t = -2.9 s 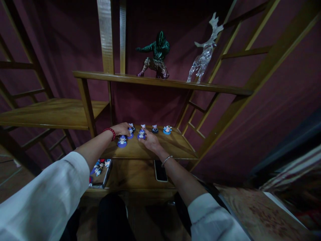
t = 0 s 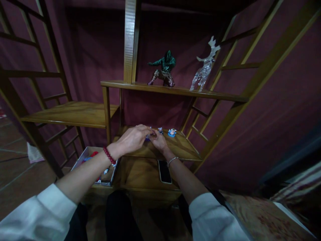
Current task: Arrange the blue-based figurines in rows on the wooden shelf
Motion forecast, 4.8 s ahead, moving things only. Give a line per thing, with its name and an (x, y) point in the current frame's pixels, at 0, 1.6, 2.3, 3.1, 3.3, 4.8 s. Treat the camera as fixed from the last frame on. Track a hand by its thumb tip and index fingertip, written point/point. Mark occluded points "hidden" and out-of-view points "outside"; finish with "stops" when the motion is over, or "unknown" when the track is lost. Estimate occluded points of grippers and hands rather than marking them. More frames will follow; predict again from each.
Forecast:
left hand: (146, 136)/(153, 135) (105, 181)/(111, 181) (91, 172)/(95, 173) (88, 170)/(93, 166) (87, 169)/(93, 164) (92, 166)/(96, 161)
right hand: (149, 137)/(150, 130) (152, 146)/(153, 144) (105, 172)/(104, 172) (102, 163)/(101, 159) stops

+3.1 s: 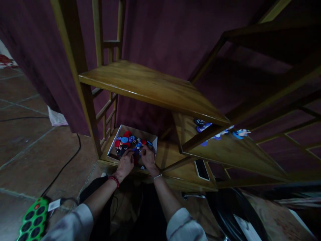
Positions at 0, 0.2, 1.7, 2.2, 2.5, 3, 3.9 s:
left hand: (131, 156)/(135, 152) (130, 155)/(134, 150) (133, 151)/(135, 145) (133, 151)/(136, 146) (134, 152)/(137, 146) (135, 151)/(138, 145) (138, 147)/(136, 143)

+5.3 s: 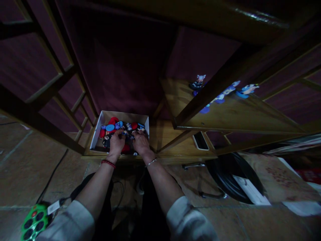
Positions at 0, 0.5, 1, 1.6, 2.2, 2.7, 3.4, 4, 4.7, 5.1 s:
right hand: (134, 139)/(132, 135) (132, 142)/(131, 135) (134, 139)/(132, 133) (135, 138)/(133, 131) (135, 136)/(133, 132) (130, 127)/(130, 125) (130, 128)/(130, 122) (134, 130)/(133, 125) (140, 130)/(138, 123) (138, 133)/(136, 126)

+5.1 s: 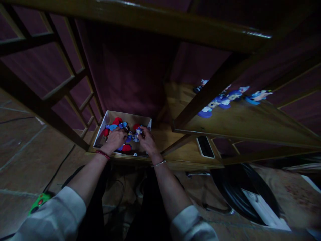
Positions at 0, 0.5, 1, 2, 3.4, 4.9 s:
white-haired figurine with purple-blue base: (139, 133) (137, 136) (138, 136) (132, 135) (134, 132) (136, 133)

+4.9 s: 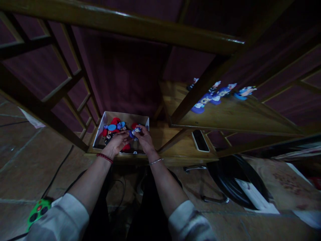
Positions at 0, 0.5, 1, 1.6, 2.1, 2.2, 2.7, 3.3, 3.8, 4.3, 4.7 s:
left hand: (129, 134)/(129, 132) (134, 139)/(134, 135) (134, 139)/(134, 134) (134, 135)/(135, 128) (135, 141)/(135, 135) (135, 140)/(135, 135) (136, 136)/(136, 128) (135, 134)/(134, 126) (134, 144)/(135, 138) (134, 141)/(135, 137) (132, 138)/(132, 135)

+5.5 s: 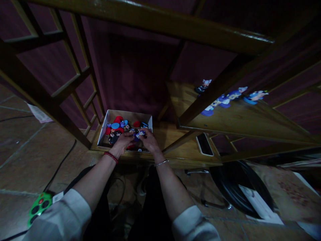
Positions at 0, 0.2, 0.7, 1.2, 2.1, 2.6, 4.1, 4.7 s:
left hand: (136, 137)/(136, 134) (136, 138)/(136, 134) (138, 143)/(142, 137) (134, 140)/(137, 138) (131, 141)/(135, 140) (131, 142)/(135, 142) (132, 140)/(135, 140) (131, 138)/(133, 135)
right hand: (140, 137)/(139, 131) (140, 137)/(138, 131) (142, 139)/(139, 133) (143, 140)/(139, 134) (141, 140)/(137, 135) (141, 140)/(136, 135) (141, 141)/(136, 136) (135, 139)/(131, 132)

